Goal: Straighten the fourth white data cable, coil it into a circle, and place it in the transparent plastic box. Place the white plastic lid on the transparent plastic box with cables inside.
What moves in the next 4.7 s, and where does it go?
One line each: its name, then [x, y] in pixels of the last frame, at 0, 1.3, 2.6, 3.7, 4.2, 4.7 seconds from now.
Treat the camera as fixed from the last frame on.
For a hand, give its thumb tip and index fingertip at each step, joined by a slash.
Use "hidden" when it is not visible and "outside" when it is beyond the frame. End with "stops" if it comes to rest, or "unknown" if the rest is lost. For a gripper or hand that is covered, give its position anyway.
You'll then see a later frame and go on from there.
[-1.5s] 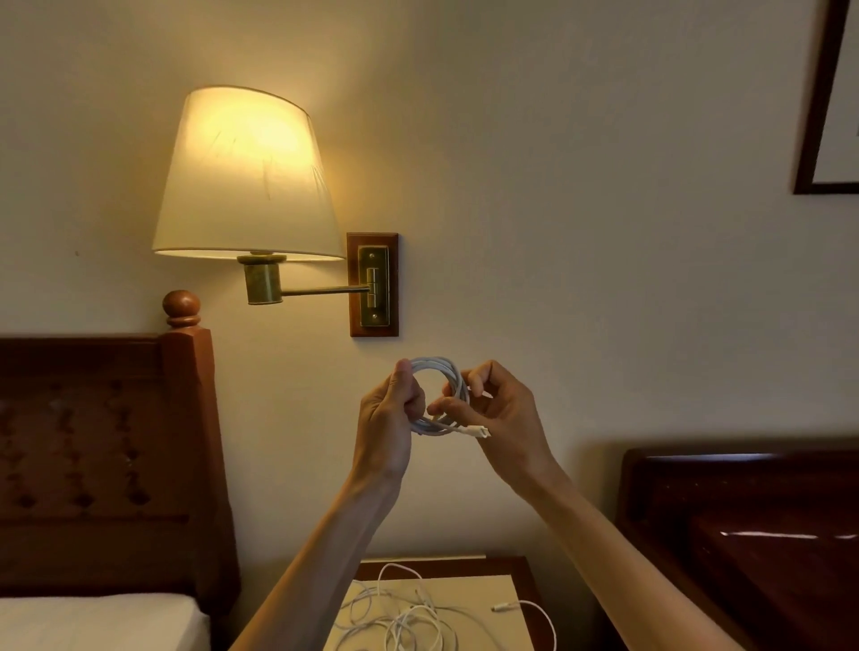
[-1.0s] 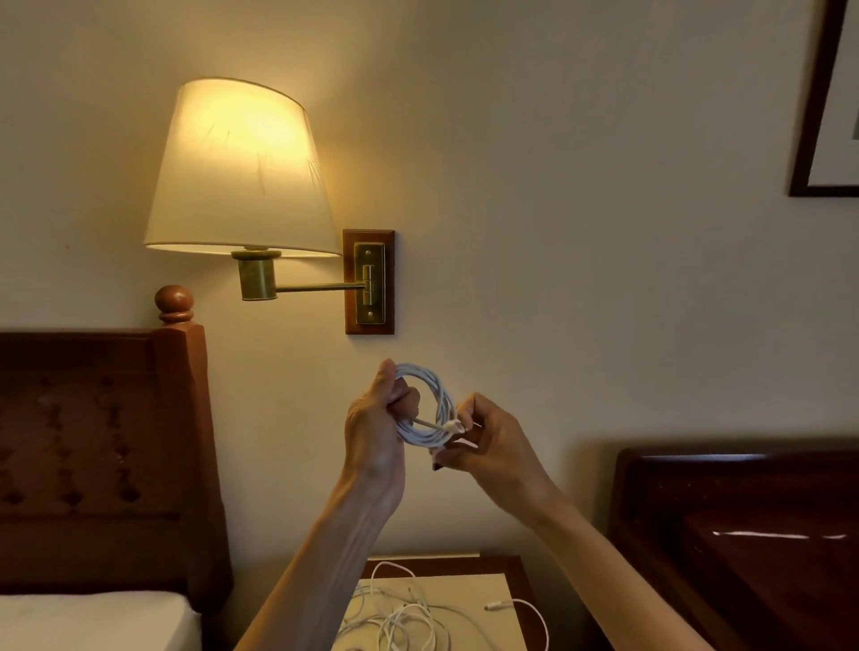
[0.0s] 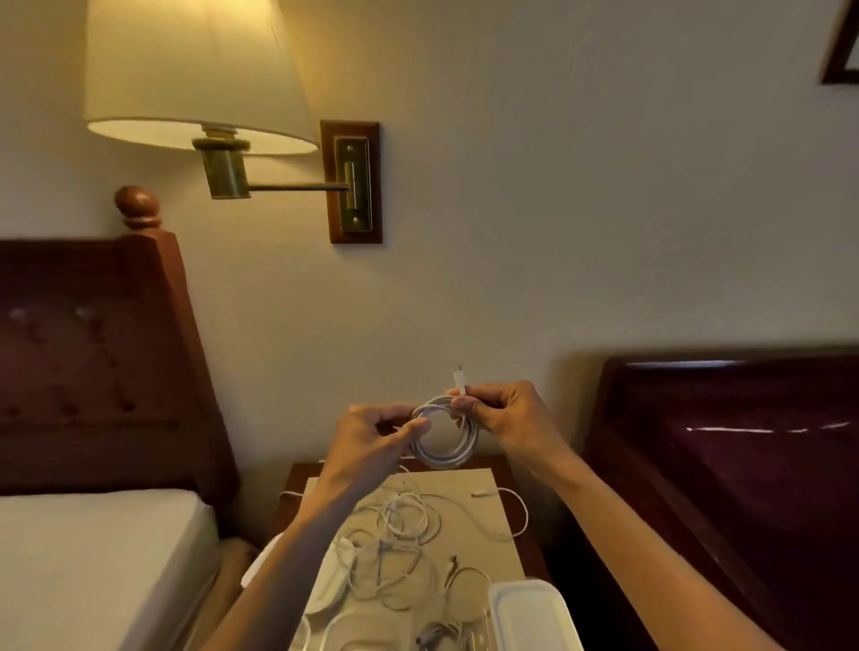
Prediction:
white data cable: [444, 431] outside hidden hidden hidden hidden
white plastic lid: [311, 569] [311, 569] [293, 563] outside outside outside
left hand: [430, 420]/[436, 417] outside [258, 570]/[257, 566] [397, 607]/[398, 586] [383, 650]/[378, 606] [377, 650]/[379, 600]
right hand: [455, 399]/[446, 395] [456, 649]/[444, 642] [295, 598]/[299, 593] outside/[475, 626] outside/[456, 633] outside/[419, 595]

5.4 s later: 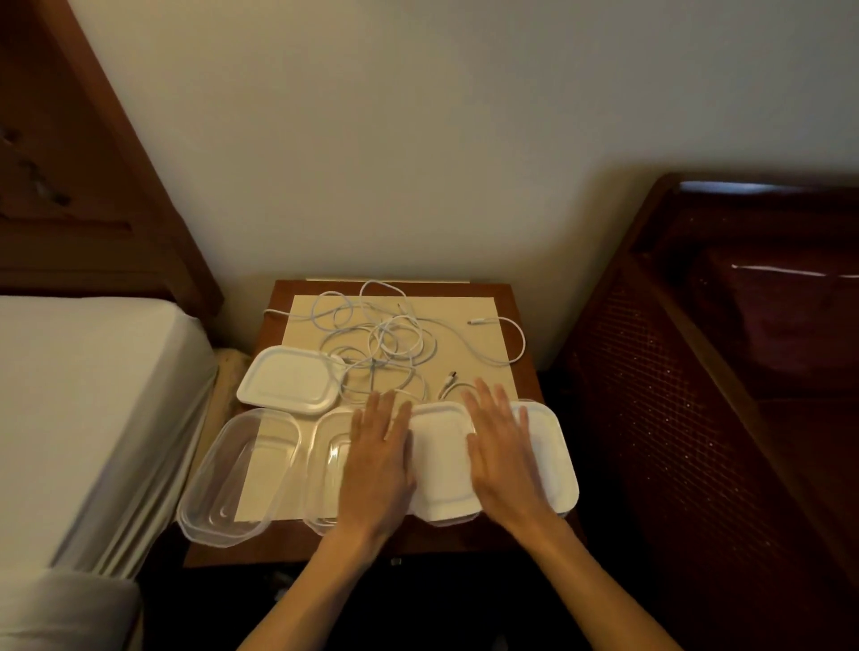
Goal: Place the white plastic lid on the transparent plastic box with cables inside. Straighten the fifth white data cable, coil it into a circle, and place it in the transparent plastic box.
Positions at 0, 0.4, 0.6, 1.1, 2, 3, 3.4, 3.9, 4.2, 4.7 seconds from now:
white plastic lid: [442, 459] [448, 460] [453, 450] [458, 444] [454, 426] stops
white data cable: [389, 345] [389, 345] [389, 345] [389, 345] [400, 335] [387, 205] [404, 143] [421, 105] [405, 120] [366, 222]
tangle of white cables: [393, 352] [393, 352] [393, 352] [393, 352] [393, 352] [392, 320] [403, 309] [387, 298] [383, 283] [366, 305]
left hand: [407, 432]/[409, 398] [476, 453]/[477, 410] [481, 447]/[484, 406] [483, 437]/[478, 397] [394, 358]/[405, 354] [357, 239]/[367, 229] [359, 250]/[371, 251] [363, 57]/[384, 84] [367, 5]/[390, 39] [332, 28]/[363, 56]
right hand: [470, 431]/[462, 384] [508, 447]/[500, 413] [509, 440]/[503, 405] [509, 436]/[505, 406] [454, 341]/[453, 342] [398, 65]/[390, 84] outside [479, 46]/[477, 46] [401, 201]/[417, 199] [375, 330]/[382, 333]

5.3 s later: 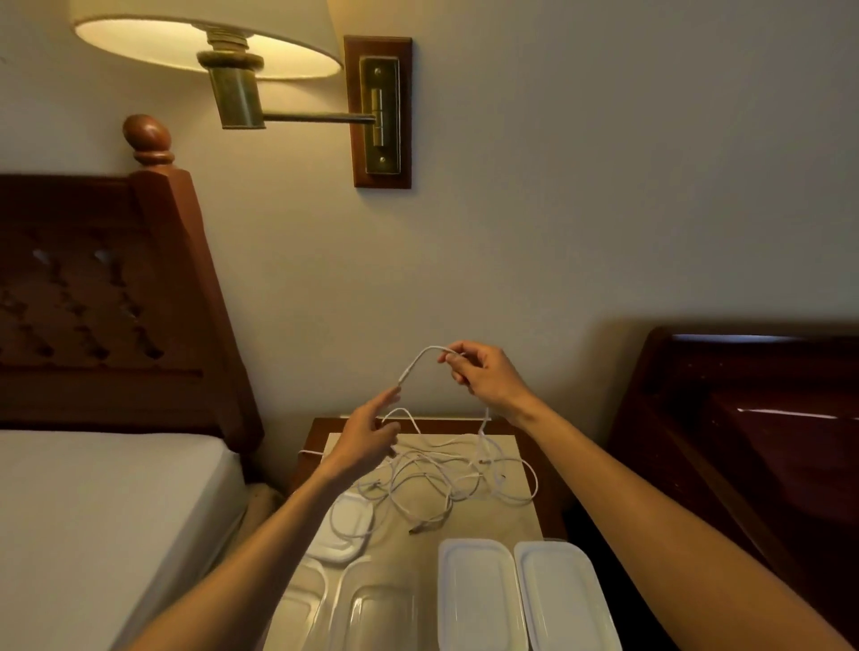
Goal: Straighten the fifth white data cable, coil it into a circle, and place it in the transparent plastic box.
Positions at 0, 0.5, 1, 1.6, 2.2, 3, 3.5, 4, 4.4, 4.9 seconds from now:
white data cable: [450, 369] [458, 342] [428, 352] [425, 336] [425, 382] [431, 309] [439, 295] [453, 344] [450, 339] [467, 296]
tangle of white cables: [429, 481] [448, 473] [427, 481] [427, 481] [427, 481] [427, 481] [427, 481] [438, 483] [429, 477] [467, 472]
left hand: [396, 427]/[400, 388] [452, 436]/[458, 452] [398, 301]/[416, 322] [400, 248]/[421, 266] [385, 370]/[393, 391] [415, 251]/[415, 267] [432, 212]/[447, 225] [403, 421]/[409, 426] [398, 405]/[402, 419] [400, 458]/[390, 455]
right hand: [449, 352]/[439, 362] [477, 256]/[460, 252] [481, 361]/[479, 354] [421, 408]/[403, 368] [439, 338]/[424, 357] [470, 331]/[460, 344] [402, 390]/[408, 378] [435, 332]/[426, 345] [436, 312]/[426, 329] [448, 203]/[430, 229]

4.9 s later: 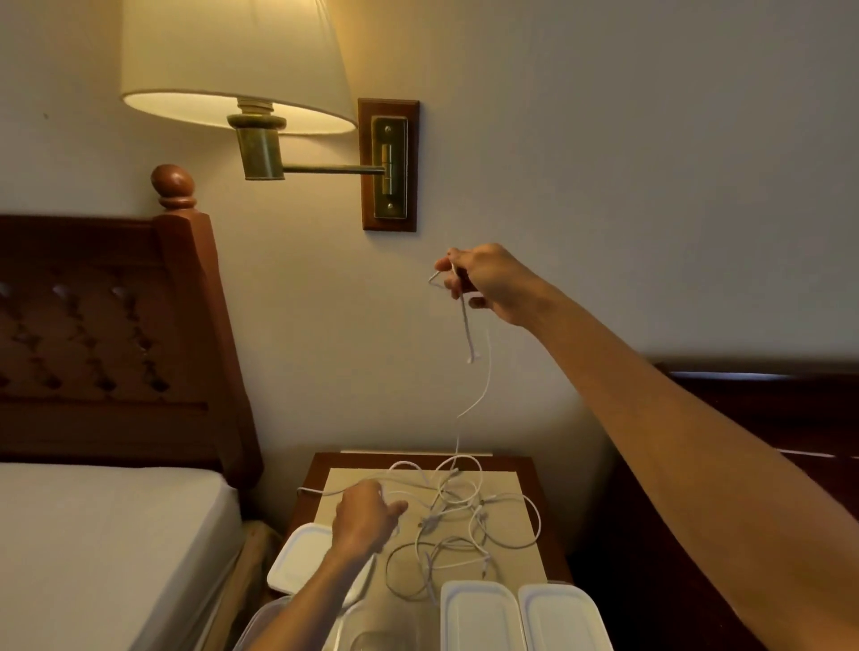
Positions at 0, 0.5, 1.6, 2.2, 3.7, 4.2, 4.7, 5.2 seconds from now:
white data cable: [470, 336] [455, 330] [520, 327] [494, 288] [530, 279] [525, 316] [487, 337] [491, 331]
left hand: [403, 494]/[393, 491] [435, 300]/[446, 304] [534, 358]/[502, 383] [450, 274]/[454, 306] [464, 334]/[468, 371] [507, 373]/[481, 405] [453, 278]/[445, 310] [428, 350]/[424, 378]
right hand: [452, 250]/[436, 274] [468, 276]/[465, 315] [506, 273]/[479, 293] [522, 256]/[520, 266] [553, 225]/[547, 241] [518, 270]/[502, 295] [493, 305]/[467, 337] [515, 290]/[500, 305]

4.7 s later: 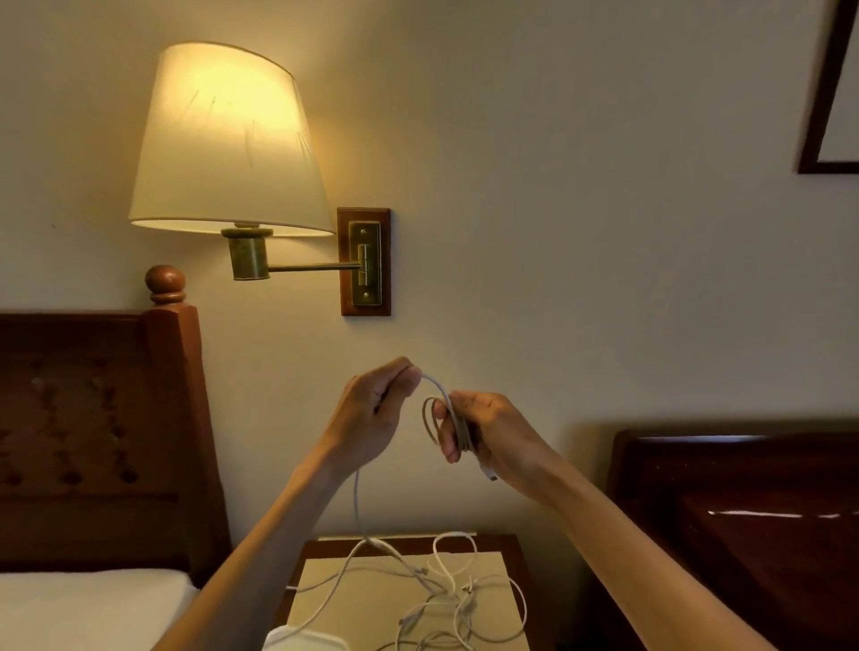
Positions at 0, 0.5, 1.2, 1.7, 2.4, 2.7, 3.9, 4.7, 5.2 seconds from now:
white data cable: [450, 421] [455, 413] [457, 418] [444, 436] [439, 409] [435, 408] [433, 387] [422, 371] [425, 372]
left hand: [416, 369]/[410, 398] [398, 433]/[396, 460] [477, 457]/[444, 488] [425, 390]/[403, 417] [403, 394]/[413, 403] [414, 401]/[429, 415] [428, 442]/[419, 487] [393, 334]/[411, 352] [410, 333]/[409, 371]
right hand: [454, 391]/[432, 422] [473, 376]/[460, 391] [447, 388]/[434, 414] [459, 397]/[452, 430] [458, 375]/[446, 391] [450, 373]/[440, 393] [445, 347]/[433, 368] [431, 324]/[417, 349] [432, 326]/[413, 352]

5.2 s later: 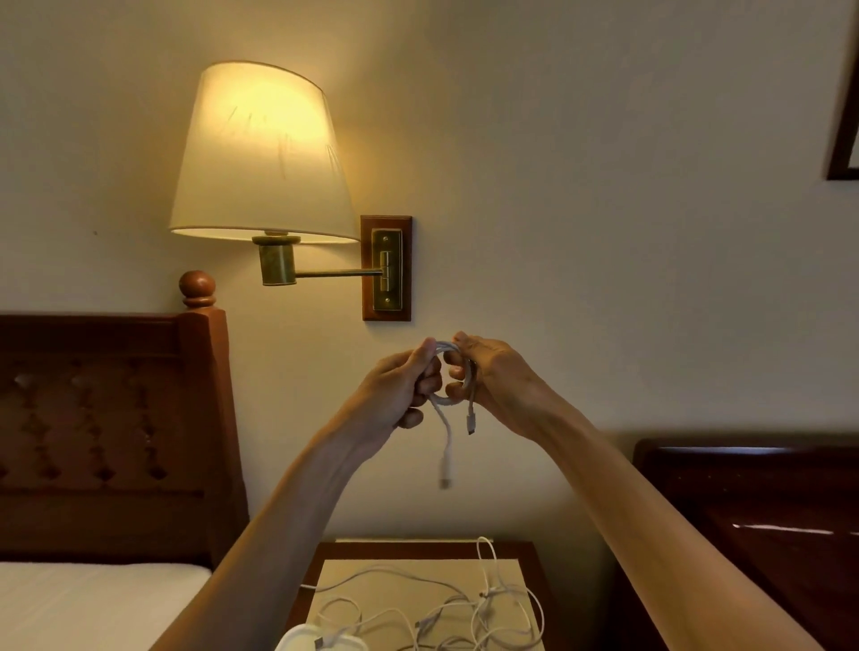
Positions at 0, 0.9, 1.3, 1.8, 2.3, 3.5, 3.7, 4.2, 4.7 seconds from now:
white data cable: [450, 376] [433, 380] [429, 387] [431, 374] [427, 381] [436, 385] [437, 388] [439, 400] [433, 472]
left hand: [435, 338]/[434, 375] [420, 345]/[440, 374] [418, 355]/[438, 379] [412, 338]/[418, 378] [401, 346]/[415, 379] [409, 352]/[431, 384] [409, 361]/[437, 395] [441, 382]/[439, 367] [422, 459]/[418, 438]
right hand: [456, 332]/[437, 356] [464, 351]/[456, 350] [453, 375]/[453, 371] [446, 379]/[461, 375] [440, 416]/[450, 395] [459, 373]/[441, 370] [453, 377]/[446, 368] [457, 385]/[446, 381] [445, 457]/[438, 441]

